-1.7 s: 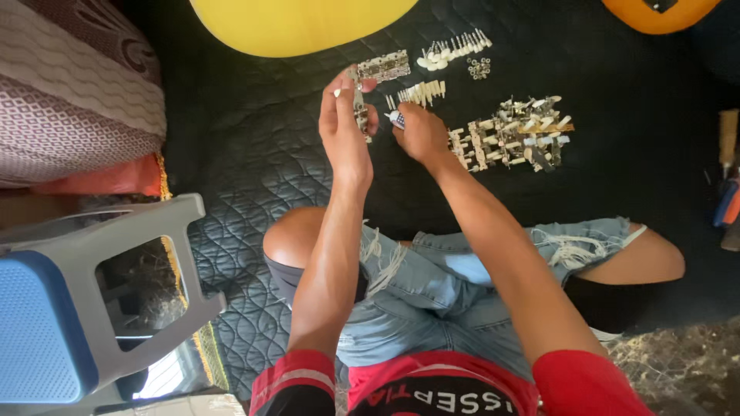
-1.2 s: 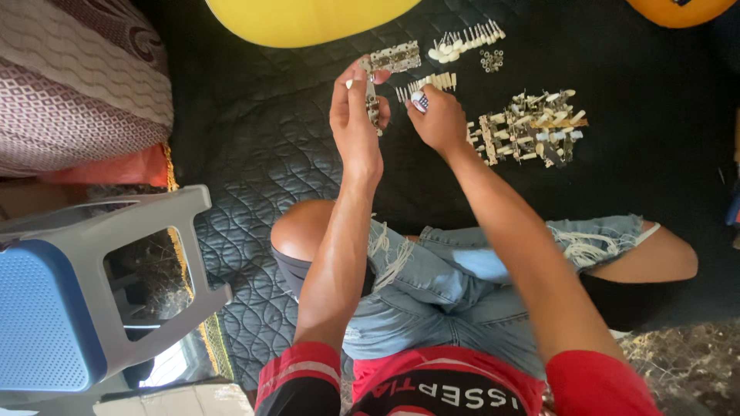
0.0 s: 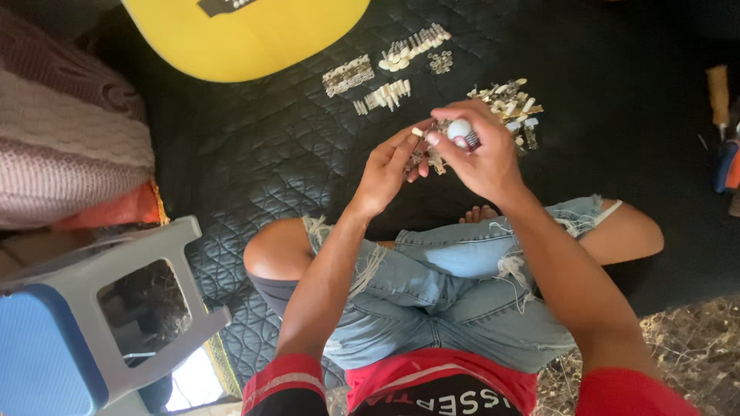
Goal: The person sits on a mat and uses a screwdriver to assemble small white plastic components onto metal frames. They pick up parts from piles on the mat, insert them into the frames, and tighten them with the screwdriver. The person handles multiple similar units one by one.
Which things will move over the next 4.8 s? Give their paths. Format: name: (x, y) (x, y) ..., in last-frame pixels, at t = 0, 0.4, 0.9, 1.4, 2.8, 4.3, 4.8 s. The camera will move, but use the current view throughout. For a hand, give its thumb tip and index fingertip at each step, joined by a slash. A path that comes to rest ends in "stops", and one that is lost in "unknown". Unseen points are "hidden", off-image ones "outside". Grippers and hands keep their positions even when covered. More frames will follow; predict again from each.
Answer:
stars-and-stripes screwdriver: (465, 135) (455, 143) (464, 134) (465, 136) (467, 162) (438, 48) (432, 40)
metal tuner frame with white knobs: (423, 148) (424, 154) (428, 156) (432, 159) (414, 177) (299, 115) (302, 112)
left hand: (409, 139)/(427, 123) (424, 149)/(437, 145) (426, 146)/(439, 162) (424, 144)/(439, 157) (409, 154)/(415, 162) (276, 110)/(288, 96) (282, 105)/(289, 94)
right hand: (433, 137)/(437, 111) (430, 142)/(431, 136) (436, 143)/(433, 134) (438, 148)/(436, 138) (436, 175)/(423, 144) (422, 57)/(438, 64) (413, 50)/(427, 56)

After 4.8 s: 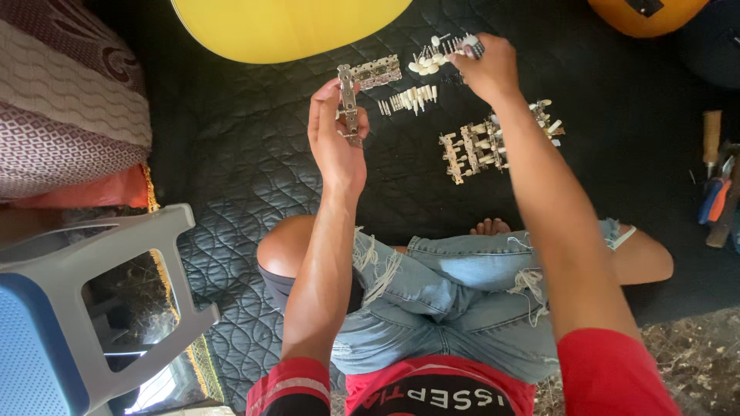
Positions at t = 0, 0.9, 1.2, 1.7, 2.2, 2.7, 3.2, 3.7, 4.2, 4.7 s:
stars-and-stripes screwdriver: (473, 47) (532, 141) (549, 142) (556, 141) (545, 140) (523, 155) (525, 156) (508, 160) (507, 161) (519, 160)
metal tuner frame with white knobs: (349, 106) (474, 158) (495, 147) (479, 144) (451, 129) (454, 127) (452, 126) (443, 131) (449, 136) (451, 134)
left hand: (329, 96)/(338, 85) (464, 144)/(475, 128) (486, 164)/(491, 137) (473, 156)/(479, 136) (449, 139)/(451, 125) (450, 138)/(451, 125) (451, 139)/(450, 123) (450, 142)/(444, 122) (452, 145)/(451, 127) (454, 146)/(452, 128)
right hand: (451, 55)/(466, 63) (501, 143)/(499, 134) (524, 129)/(521, 128) (542, 129)/(535, 118) (560, 147)/(558, 129) (512, 161)/(525, 139) (517, 161)/(528, 139) (495, 167)/(515, 145) (518, 159)/(519, 152) (513, 166)/(539, 139)

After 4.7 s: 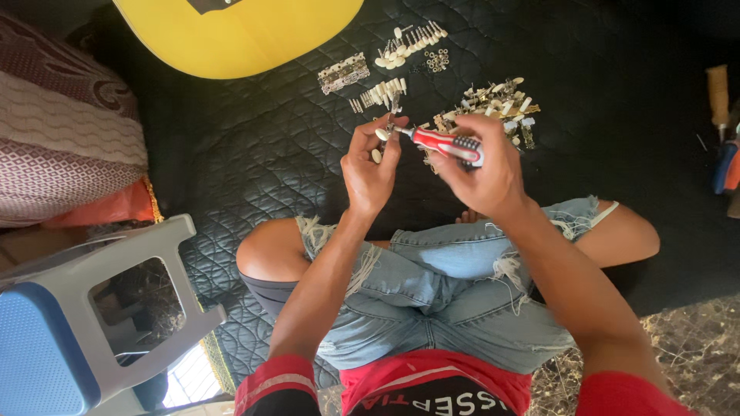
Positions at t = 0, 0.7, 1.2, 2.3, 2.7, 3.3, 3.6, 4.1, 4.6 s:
stars-and-stripes screwdriver: (444, 143) (446, 145) (449, 142) (448, 142) (447, 140) (445, 139) (442, 142) (450, 140) (491, 145)
left hand: (394, 137)/(390, 119) (397, 135)/(396, 118) (399, 135)/(397, 118) (397, 134)/(397, 119) (396, 134)/(396, 118) (393, 133)/(394, 117) (394, 131)/(395, 116) (397, 131)/(398, 116) (400, 137)/(406, 121)
right hand: (440, 149)/(459, 120) (444, 155)/(466, 122) (451, 148)/(464, 119) (446, 153)/(467, 117) (456, 150)/(469, 119) (445, 147)/(462, 114) (439, 157)/(456, 121) (450, 145)/(464, 121) (467, 146)/(468, 135)

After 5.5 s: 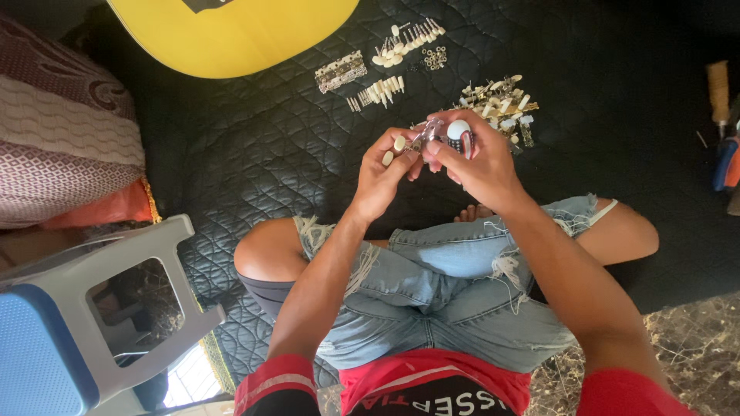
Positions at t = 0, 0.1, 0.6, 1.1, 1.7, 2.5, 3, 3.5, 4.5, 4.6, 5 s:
left hand: (412, 152)/(418, 138) (413, 153)/(418, 139) (418, 152)/(422, 140) (419, 153)/(418, 130) (422, 152)/(428, 127) (420, 154)/(407, 117) (422, 155)/(408, 119) (426, 158)/(411, 117) (424, 158)/(417, 122) (425, 159)/(418, 121) (419, 146)/(416, 115)
right hand: (432, 149)/(435, 125) (430, 148)/(434, 124) (429, 142)/(439, 123) (428, 147)/(430, 140) (433, 148)/(436, 144) (432, 149)/(439, 142) (428, 150)/(436, 145) (429, 149)/(435, 143) (433, 144)/(437, 142) (434, 145)/(439, 142) (450, 129)/(444, 125)

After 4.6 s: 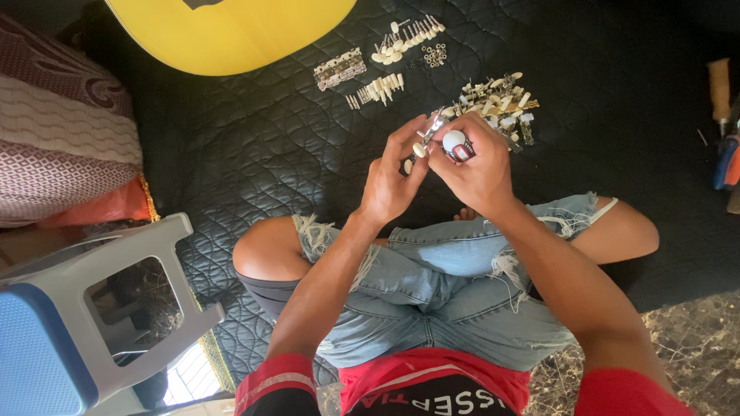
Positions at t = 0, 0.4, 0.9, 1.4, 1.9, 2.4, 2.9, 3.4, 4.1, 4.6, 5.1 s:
stars-and-stripes screwdriver: (458, 147) (475, 132) (475, 129) (459, 137) (448, 147) (437, 143) (441, 139) (445, 137) (446, 136) (451, 131) (467, 117)
metal tuner frame with white knobs: (429, 134) (415, 127) (404, 126) (401, 126) (397, 123) (391, 121) (391, 120) (391, 121) (392, 122) (393, 122) (378, 119)
left hand: (426, 157)/(418, 119) (419, 144)/(416, 113) (405, 139)/(407, 119) (401, 136)/(402, 117) (398, 135)/(399, 115) (391, 133)/(392, 115) (390, 133)/(390, 113) (393, 133)/(392, 112) (394, 133)/(391, 109) (396, 133)/(393, 107) (381, 124)/(382, 107)
right hand: (434, 143)/(439, 140) (450, 127)/(444, 123) (490, 125)/(488, 110) (470, 137)/(474, 118) (443, 150)/(455, 127) (440, 151)/(448, 121) (439, 148)/(457, 116) (446, 144)/(461, 116) (448, 135)/(463, 111) (457, 135)/(470, 113) (477, 121)/(487, 101)

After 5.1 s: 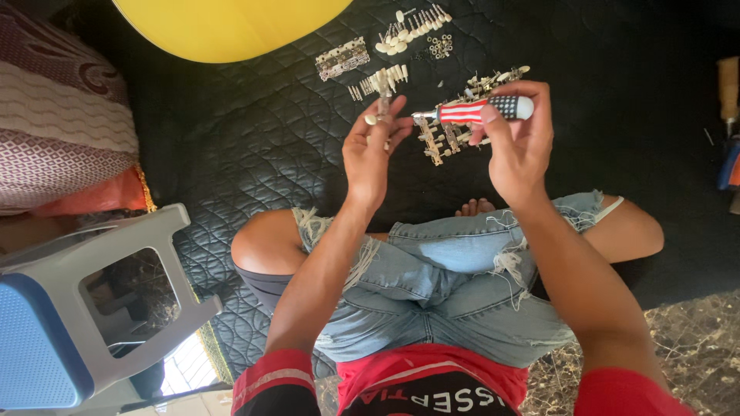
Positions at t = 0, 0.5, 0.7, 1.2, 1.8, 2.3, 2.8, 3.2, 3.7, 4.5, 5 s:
stars-and-stripes screwdriver: (478, 111) (542, 87) (549, 85) (535, 76) (485, 51) (478, 64) (467, 32) (469, 24) (396, 97) (402, 92) (454, 48)
metal tuner frame with white knobs: (384, 111) (373, 111) (374, 108) (366, 105) (355, 95) (353, 91) (351, 90) (347, 87) (345, 89) (348, 89) (311, 81)
left hand: (386, 117)/(388, 99) (372, 111)/(376, 97) (372, 112)/(381, 93) (363, 111)/(375, 87) (348, 102)/(358, 77) (348, 97)/(360, 74) (346, 94)/(360, 73) (341, 92)/(357, 71) (342, 94)/(355, 74) (338, 94)/(359, 71) (302, 92)/(317, 64)
right hand: (488, 115)/(499, 94) (584, 67)/(565, 66) (601, 52)/(578, 58) (540, 44)/(540, 44) (471, 68)/(495, 36) (490, 82)/(494, 69) (456, 42)/(464, 41) (449, 36)/(449, 31) (368, 111)/(366, 96) (370, 92)/(371, 84) (427, 54)/(425, 49)

